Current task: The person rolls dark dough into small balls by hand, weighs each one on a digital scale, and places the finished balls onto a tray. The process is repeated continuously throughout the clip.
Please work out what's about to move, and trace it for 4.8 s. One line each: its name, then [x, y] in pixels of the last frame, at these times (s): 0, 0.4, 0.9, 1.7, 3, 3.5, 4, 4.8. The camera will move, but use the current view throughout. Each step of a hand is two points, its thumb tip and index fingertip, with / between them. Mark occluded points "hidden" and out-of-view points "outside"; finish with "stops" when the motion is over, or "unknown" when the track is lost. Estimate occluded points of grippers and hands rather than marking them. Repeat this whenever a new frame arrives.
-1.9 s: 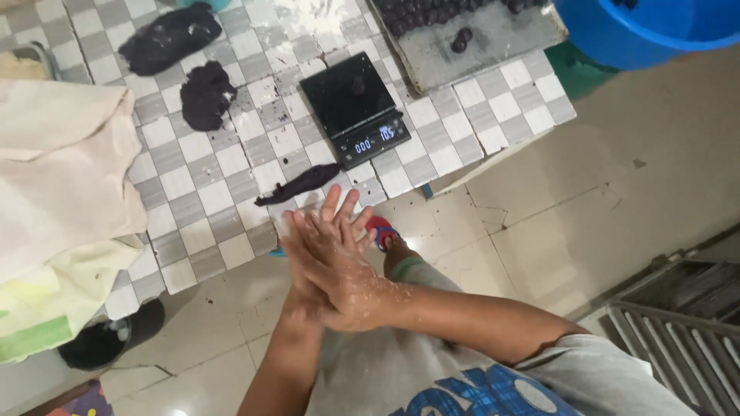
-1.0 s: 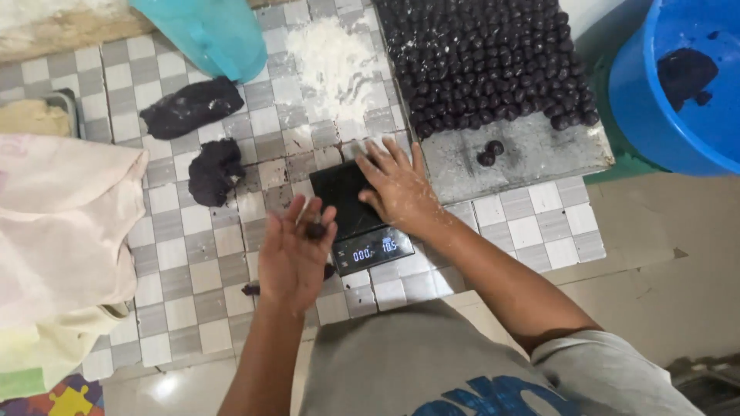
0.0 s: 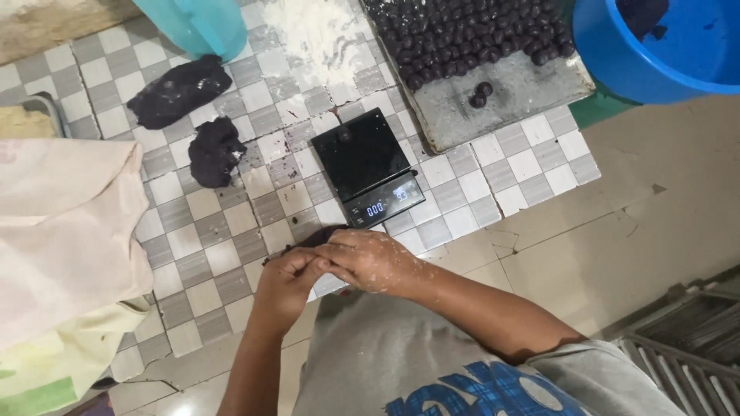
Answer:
thin dark dough log: [308, 242] [316, 241] [290, 246] hidden hidden hidden hidden [316, 244]
small dark dough ball: hidden hidden hidden [421, 183] [443, 117] stops
left hand: [327, 251]/[332, 260] [299, 253]/[284, 236] [236, 240]/[250, 219] [289, 179]/[334, 140] [266, 228]/[331, 200] [274, 215]/[332, 185] [349, 229]/[352, 227] [284, 265]/[280, 256]
right hand: [324, 266]/[317, 250] [366, 173]/[367, 150] [303, 195]/[307, 208] [445, 132]/[414, 134] [317, 316]/[289, 252] [340, 243]/[316, 196] [349, 240]/[334, 219] [419, 162]/[416, 133]

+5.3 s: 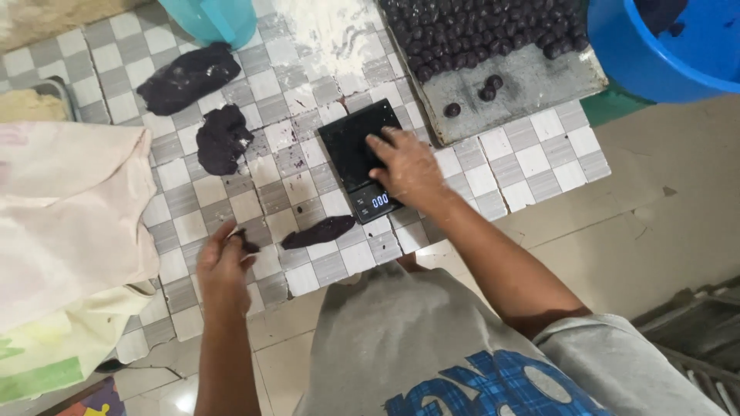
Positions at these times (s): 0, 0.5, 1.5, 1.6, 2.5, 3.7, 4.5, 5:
small dark dough ball: [377, 143] [417, 126] [449, 125] [432, 130] [430, 153] hidden hidden [389, 184]
small dark dough ball: [245, 243] hidden hidden hidden [372, 136] stops
left hand: [239, 240]/[236, 225] [363, 154]/[367, 149] [378, 155]/[365, 138] [371, 149]/[362, 142] [300, 254]/[288, 236] [318, 250]/[274, 214] [302, 267]/[281, 196] [305, 171]/[311, 142]
right hand: [375, 172]/[367, 140] [413, 135]/[408, 111] [441, 123]/[441, 100] [425, 129]/[420, 107] [434, 115]/[418, 143] [342, 168]/[341, 131] [264, 246]/[267, 189] [405, 152]/[379, 154]

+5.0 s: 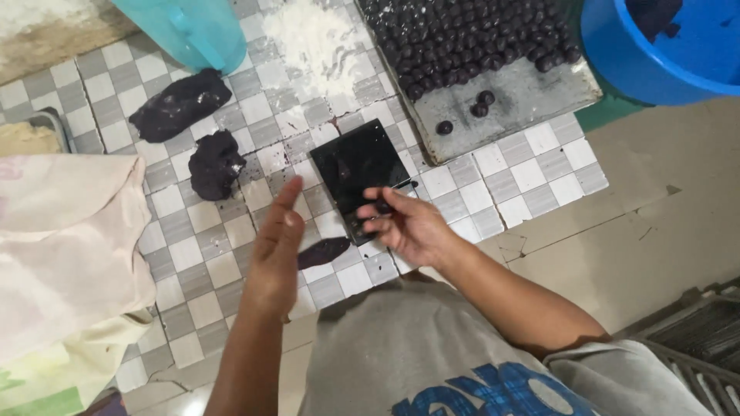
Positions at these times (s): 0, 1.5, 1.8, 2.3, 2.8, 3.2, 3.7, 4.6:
thin dark dough log: [320, 253] [320, 253] [320, 253] [319, 263] [299, 221] [300, 253] [260, 287] [281, 276]
small dark dough ball: [383, 207] [469, 101] stops
small dark dough ball: [350, 165] hidden [384, 261] [518, 81] [519, 68] stops
small dark dough piece: hidden hidden hidden hidden hidden hidden [301, 266] [355, 163]
left hand: [290, 218]/[297, 181] [278, 282]/[349, 238] [276, 302]/[269, 247] [342, 254]/[303, 228] [315, 202]/[284, 178] [314, 257]/[303, 241] [262, 289]/[259, 274] [307, 274]/[279, 232]
right hand: [395, 181]/[369, 184] [308, 370]/[271, 283] [397, 244]/[363, 250] [507, 154]/[527, 105] [493, 145]/[500, 104] [313, 266]/[304, 230] [292, 270]/[286, 259] [303, 276]/[282, 261]

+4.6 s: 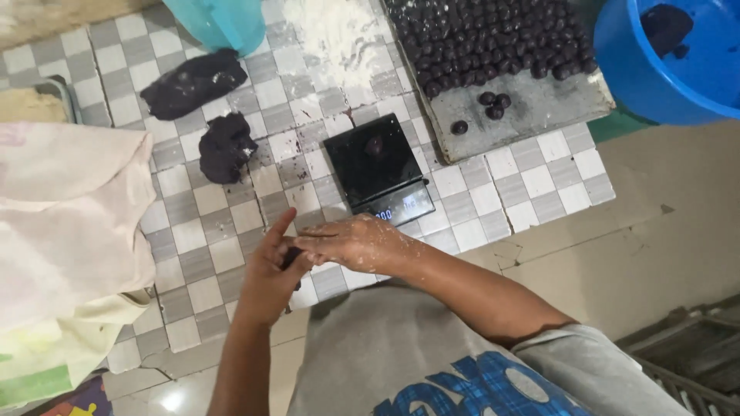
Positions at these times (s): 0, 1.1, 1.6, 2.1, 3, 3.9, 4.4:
thin dark dough log: [289, 257] [279, 237] stops
small dark dough piece: [376, 147] [368, 160] [385, 168] [385, 168] [385, 168] hidden hidden
small dark dough piece: hidden [360, 175] [330, 267] hidden hidden [374, 150] [374, 150]
left hand: [315, 257]/[289, 213] [315, 244]/[304, 228] [325, 263]/[328, 264] [270, 276]/[276, 266] [250, 252]/[257, 248] [286, 228]/[314, 205] [342, 160]/[398, 138]
right hand: [314, 257]/[293, 241] [371, 174]/[366, 157] [324, 272]/[309, 242] [362, 186]/[357, 155] [346, 211]/[331, 197] [313, 247]/[308, 205] [365, 239]/[368, 184]

